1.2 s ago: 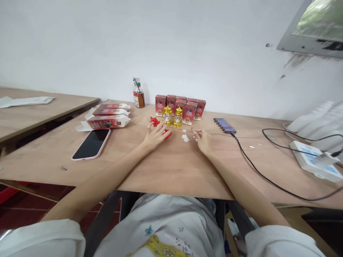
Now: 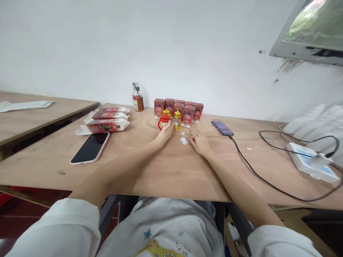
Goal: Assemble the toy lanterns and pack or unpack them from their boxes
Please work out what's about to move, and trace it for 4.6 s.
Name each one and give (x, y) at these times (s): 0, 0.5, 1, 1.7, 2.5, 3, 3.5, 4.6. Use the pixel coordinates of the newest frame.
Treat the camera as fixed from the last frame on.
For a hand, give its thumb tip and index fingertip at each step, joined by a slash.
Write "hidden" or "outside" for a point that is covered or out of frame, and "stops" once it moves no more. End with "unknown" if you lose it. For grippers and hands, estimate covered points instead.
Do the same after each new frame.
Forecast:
red cardboard lantern box: (188, 116) (188, 116) (189, 118) (169, 137) (167, 142) (163, 140) (161, 136) (160, 139)
left hand: (171, 135)/(180, 132) (164, 143)/(168, 142) (164, 143)/(169, 141) (163, 134)/(167, 132) (161, 136)/(165, 135) (158, 134)/(161, 135) (155, 130)/(159, 132) (155, 131)/(160, 132)
right hand: (190, 139)/(191, 140) (189, 115)/(190, 108) (188, 114)/(194, 108) (184, 127)/(184, 127) (185, 137)/(179, 141) (183, 138)/(182, 131) (183, 140)/(177, 136) (177, 145)/(175, 136)

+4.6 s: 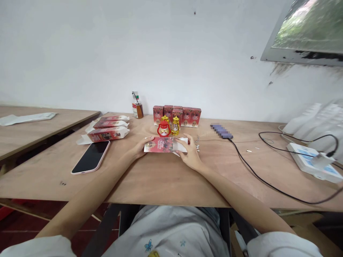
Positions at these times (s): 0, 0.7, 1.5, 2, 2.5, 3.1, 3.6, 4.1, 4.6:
red cardboard lantern box: (160, 146) (162, 149) (158, 140) (150, 127) (142, 121) (147, 127) (160, 138) (162, 140) (159, 138)
white toy lantern: hidden hidden (181, 136) (202, 134) (210, 140) stops
left hand: (155, 138)/(160, 138) (157, 140)/(161, 139) (152, 134)/(157, 134) (139, 127)/(145, 126) (134, 126)/(146, 127) (148, 130)/(152, 129) (163, 147)/(163, 145) (165, 151)/(166, 145) (163, 145)/(163, 144)
right hand: (177, 150)/(174, 141) (178, 149)/(176, 151) (194, 134)/(194, 137) (216, 130)/(217, 132) (217, 129)/(217, 130) (187, 145)/(185, 137) (173, 156)/(174, 144) (173, 155)/(178, 154) (175, 156)/(172, 151)

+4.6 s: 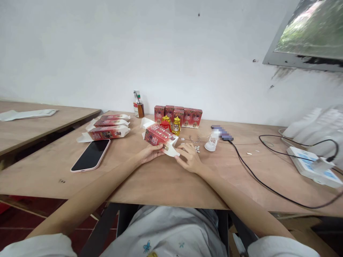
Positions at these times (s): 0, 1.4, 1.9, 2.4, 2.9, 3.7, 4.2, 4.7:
red cardboard lantern box: (160, 138) (157, 134) (120, 119) (111, 123) (95, 140) (99, 138) stops
white toy lantern: (212, 141) (212, 141) (212, 141) (212, 141) (212, 141) (214, 137) (211, 134) (183, 146)
left hand: (164, 145)/(163, 144) (156, 133)/(156, 130) (123, 118)/(121, 118) (116, 124)/(120, 124) (94, 142)/(101, 142) unknown
right hand: (175, 156)/(173, 151) (180, 148)/(179, 143) (178, 151)/(176, 147) (178, 151)/(176, 147) (181, 149)/(178, 145) (205, 134)/(223, 128) (203, 136)/(213, 132) (184, 151)/(184, 140)

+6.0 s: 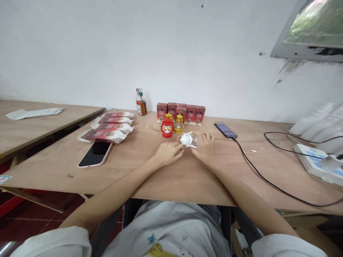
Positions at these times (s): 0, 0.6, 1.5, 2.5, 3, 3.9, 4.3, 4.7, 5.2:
white toy lantern: (189, 141) (188, 142) (186, 143) (184, 148) (183, 155) (182, 153) (183, 153) (185, 144) (222, 129)
left hand: (183, 151)/(181, 150) (183, 149)/(180, 149) (183, 149)/(178, 155) (177, 142)/(167, 151) (179, 153)/(170, 158) (177, 150)/(167, 152) (176, 151)/(167, 155) (176, 141)/(169, 150) (197, 133)/(193, 136)
right hand: (191, 144)/(192, 134) (184, 148)/(188, 138) (182, 150)/(184, 139) (180, 155)/(181, 143) (180, 155)/(179, 149) (179, 153)/(180, 146) (180, 153)/(179, 146) (182, 148)/(186, 138) (213, 130)/(223, 129)

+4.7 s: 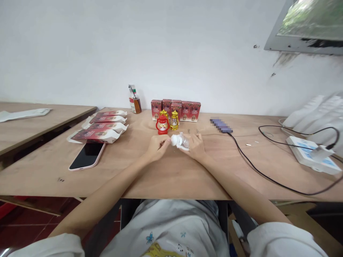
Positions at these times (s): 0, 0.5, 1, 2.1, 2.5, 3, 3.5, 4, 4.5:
white toy lantern: (180, 141) (217, 124) (216, 124) (212, 124) (213, 124) (206, 127) (178, 137) (169, 136) (170, 136)
left hand: (171, 138)/(164, 148) (193, 129)/(189, 132) (197, 130)/(195, 131) (193, 128)/(191, 125) (197, 129)/(192, 128) (198, 131)/(195, 131) (184, 150)/(182, 137) (175, 139)/(175, 136) (178, 143)/(178, 137)
right hand: (178, 145)/(181, 135) (208, 126)/(218, 124) (208, 125)/(217, 124) (205, 126)/(213, 125) (205, 126)/(212, 125) (207, 125)/(205, 125) (187, 136)/(181, 130) (179, 144)/(179, 142) (179, 143)/(179, 144)

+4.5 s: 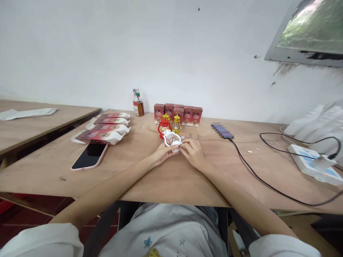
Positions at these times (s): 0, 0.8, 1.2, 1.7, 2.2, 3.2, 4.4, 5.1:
left hand: (179, 147)/(179, 141) (173, 140)/(173, 139) (172, 140)/(174, 140) (173, 141)/(175, 141) (174, 143)/(175, 142) (175, 143)/(176, 143) (174, 141)/(175, 142) (171, 140)/(173, 141)
right hand: (180, 147)/(180, 148) (185, 137)/(185, 139) (186, 137)/(185, 139) (175, 148)/(176, 146) (176, 148)/(177, 147) (177, 148)/(178, 150) (179, 148)/(176, 146) (185, 144)/(186, 146)

